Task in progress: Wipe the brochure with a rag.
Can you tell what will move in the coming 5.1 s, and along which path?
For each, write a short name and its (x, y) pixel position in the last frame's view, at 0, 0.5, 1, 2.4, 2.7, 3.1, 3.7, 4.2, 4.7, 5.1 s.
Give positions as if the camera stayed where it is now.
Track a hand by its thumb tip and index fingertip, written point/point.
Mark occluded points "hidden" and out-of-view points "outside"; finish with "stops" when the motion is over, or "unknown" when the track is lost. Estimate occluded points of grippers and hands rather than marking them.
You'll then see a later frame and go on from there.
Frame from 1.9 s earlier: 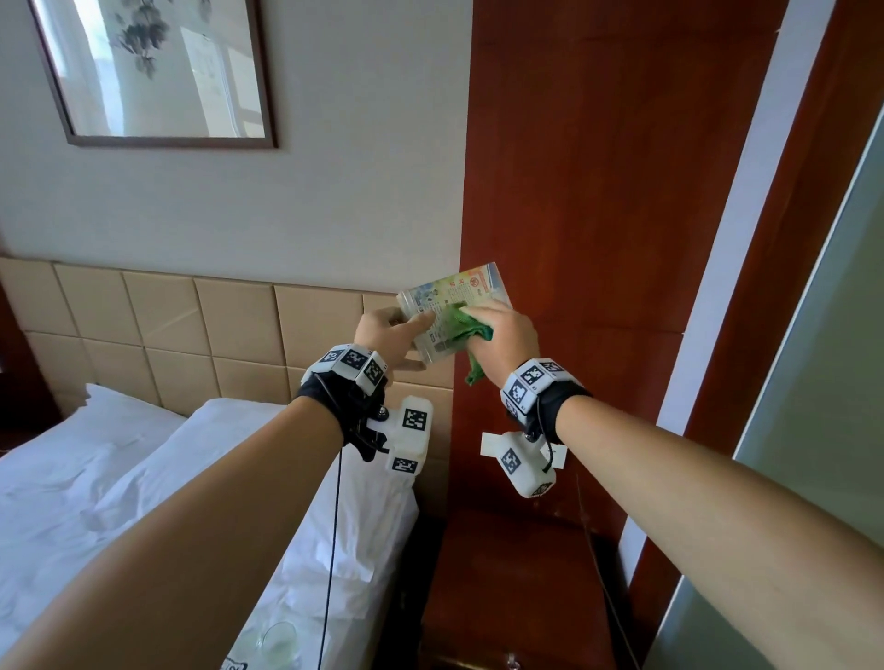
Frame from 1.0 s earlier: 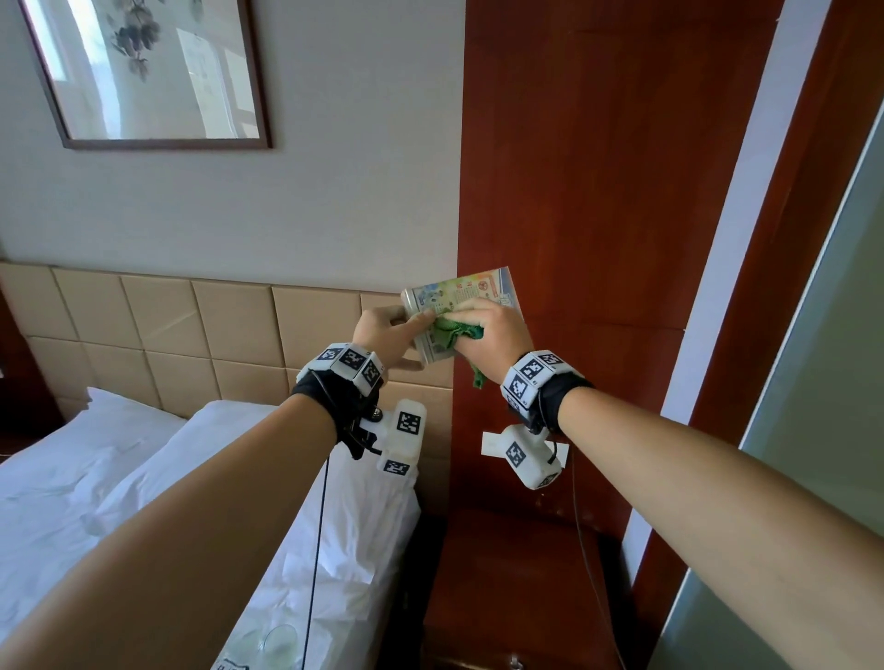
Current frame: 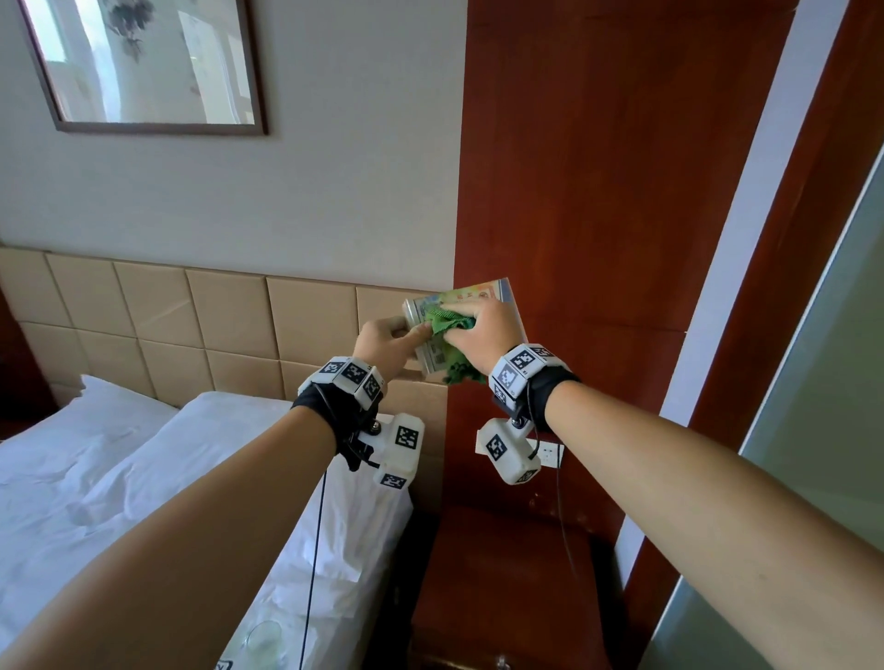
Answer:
colorful brochure in acrylic stand: (463, 323) (444, 327) (403, 345) (392, 331) (389, 328) (386, 325) (408, 316) (393, 304) (392, 305) (384, 311)
green rag: (450, 333) (510, 316) (457, 334) (447, 348) (441, 346) (434, 295) (385, 318) (423, 318) (412, 325) (450, 312)
left hand: (429, 325)/(426, 334) (409, 327)/(407, 340) (391, 346)/(356, 336) (358, 324)/(370, 329) (358, 326)/(363, 327) (360, 319)/(369, 326) (368, 318)/(377, 317) (367, 305)/(372, 312) (364, 305)/(367, 317) (356, 309)/(364, 316)
right hand: (443, 326)/(442, 304) (519, 313)/(515, 299) (437, 317)/(443, 321) (428, 316)/(443, 331) (430, 319)/(440, 321) (438, 302)/(437, 280) (383, 320)/(384, 297) (431, 323)/(422, 297) (403, 325)/(406, 310) (450, 313)/(450, 296)

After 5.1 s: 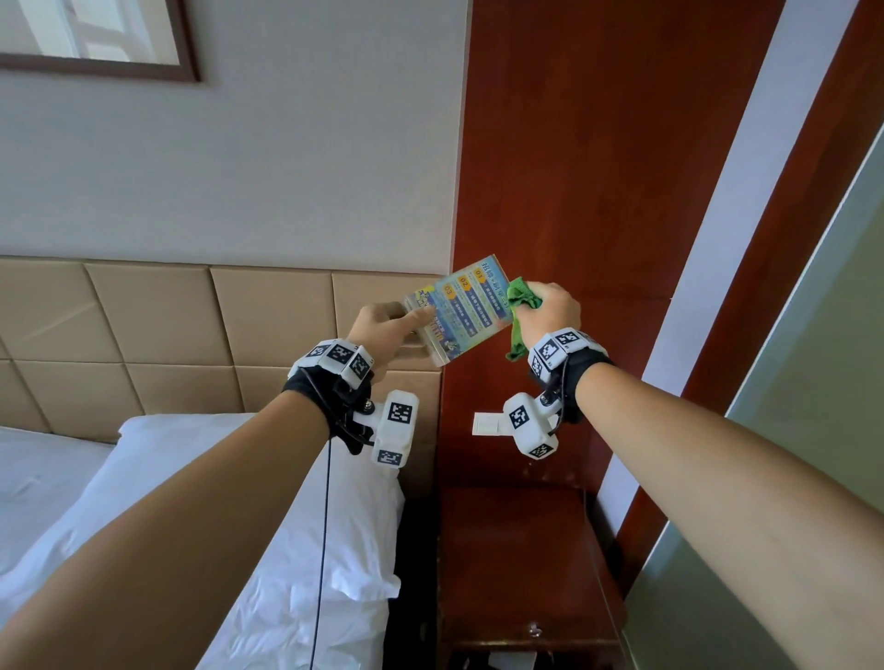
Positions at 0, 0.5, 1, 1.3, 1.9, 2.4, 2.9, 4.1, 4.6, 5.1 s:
colorful brochure in acrylic stand: (460, 309) (427, 336) (385, 393) (342, 458) (192, 592) (135, 647) outside outside outside outside
green rag: (521, 304) (500, 347) (428, 352) (355, 403) (184, 534) (132, 599) (149, 651) (156, 663) outside outside
left hand: (430, 311)/(429, 317) (390, 340)/(391, 343) (340, 370)/(315, 356) (330, 415)/(318, 418) (138, 581)/(140, 588) (88, 656)/(91, 658) outside outside outside outside
right hand: (524, 305)/(517, 286) (481, 330)/(490, 329) (414, 364)/(411, 352) (374, 417)/(348, 413) (208, 539)/(180, 540) (150, 585)/(127, 604) (162, 634)/(145, 653) (168, 642)/(152, 658) outside outside

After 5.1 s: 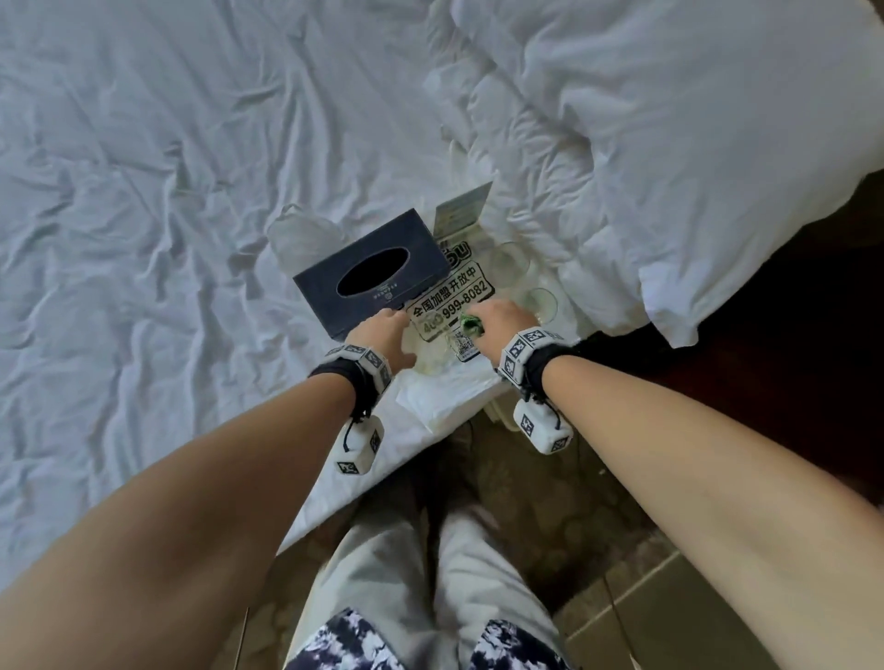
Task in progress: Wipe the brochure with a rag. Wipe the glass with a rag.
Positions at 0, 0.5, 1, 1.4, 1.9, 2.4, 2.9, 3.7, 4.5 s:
green rag: (472, 327) (462, 340) (461, 341) (476, 342) (581, 304) outside hidden hidden hidden
clear glass ashtray: (432, 352) (432, 352) (438, 348) (440, 336) (520, 292) (844, 270) hidden hidden hidden
left hand: (415, 356)/(404, 322) (430, 381)/(398, 322) (443, 371)/(408, 327) (442, 373)/(414, 313) (516, 343)/(502, 245) (836, 353)/(800, 127) unknown
right hand: (479, 331)/(473, 331) (465, 332)/(467, 333) (453, 341)/(462, 338) (451, 340)/(469, 332) (541, 303)/(570, 286) outside unknown

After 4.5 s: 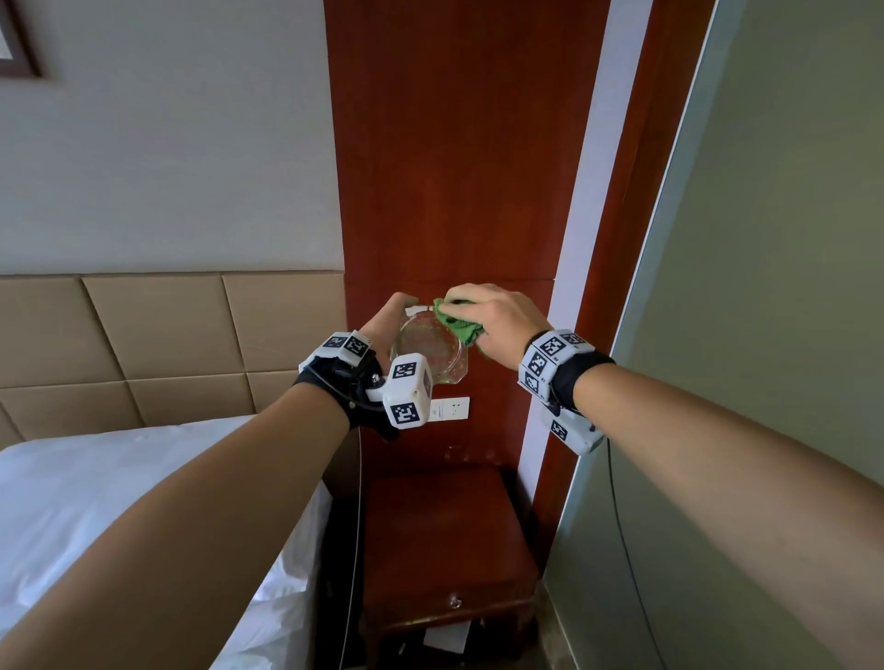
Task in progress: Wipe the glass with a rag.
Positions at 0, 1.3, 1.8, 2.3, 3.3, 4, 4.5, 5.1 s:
green rag: (460, 323) (457, 320) (464, 341) (473, 332) (474, 350) (472, 344) (470, 336) (460, 363)
clear glass ashtray: (430, 344) (416, 323) (419, 308) (417, 310) (421, 320) (430, 355) (425, 349) (416, 328)
left hand: (420, 303)/(432, 332) (405, 289)/(419, 310) (403, 288)/(432, 296) (400, 286)/(429, 299) (400, 304)/(435, 317) (422, 317)/(443, 361) (412, 320)/(425, 339) (398, 311)/(421, 328)
right hand: (481, 322)/(443, 308) (474, 316)/(442, 294) (477, 343)/(449, 321) (476, 323)/(458, 310) (449, 323)/(459, 332) (451, 338)/(465, 340) (461, 321)/(459, 313) (485, 361)/(443, 334)

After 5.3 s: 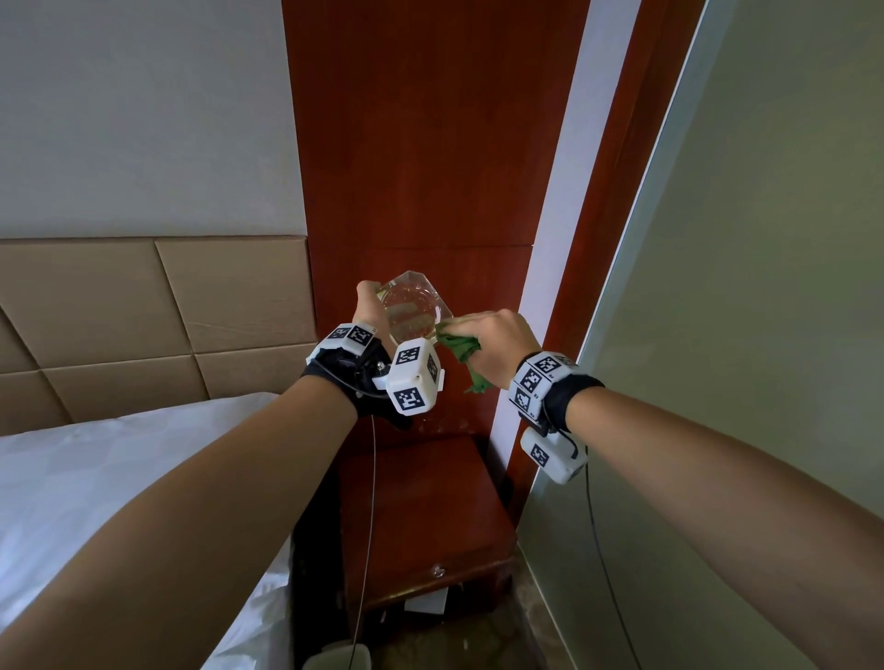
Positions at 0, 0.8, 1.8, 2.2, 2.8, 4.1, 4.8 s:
green rag: (461, 351) (484, 334) (475, 321) (463, 355) (461, 343) (438, 347) (444, 329)
clear glass ashtray: (414, 307) (418, 307) (432, 341) (413, 329) (406, 327) (429, 324) (428, 334)
left hand: (386, 285)/(418, 306) (390, 289)/(426, 303) (414, 301)/(442, 322) (384, 302)/(422, 321) (393, 288)/(412, 316) (423, 291)/(436, 319) (416, 286)/(444, 326)
right hand: (477, 346)/(437, 331) (486, 313)/(477, 318) (464, 313)/(454, 296) (491, 355)/(442, 326) (465, 343)/(443, 317) (450, 341)/(410, 328) (461, 334)/(430, 316)

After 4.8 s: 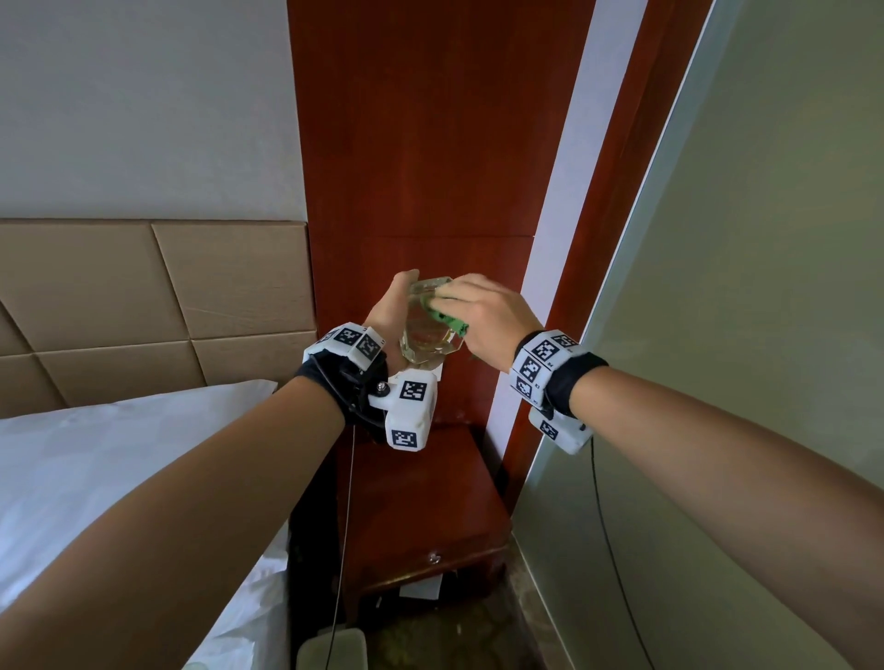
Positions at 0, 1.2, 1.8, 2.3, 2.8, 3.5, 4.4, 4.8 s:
green rag: (449, 316) (459, 306) (467, 330) (446, 325) (440, 331) (442, 322) (443, 316) (445, 347)
clear glass ashtray: (432, 322) (454, 269) (447, 291) (446, 289) (445, 298) (438, 295) (428, 318) (429, 324)
left hand: (421, 273)/(449, 314) (451, 257)/(476, 252) (436, 264)/(456, 276) (429, 260)/(448, 277) (438, 275)/(450, 286) (426, 269)/(443, 280) (409, 283)/(449, 304) (420, 290)/(436, 314)
right hand: (466, 322)/(436, 304) (467, 310)/(449, 293) (458, 305)/(446, 295) (443, 317)/(417, 309) (444, 328)/(432, 329) (438, 319)/(431, 307) (445, 310)/(429, 293) (437, 346)/(422, 347)

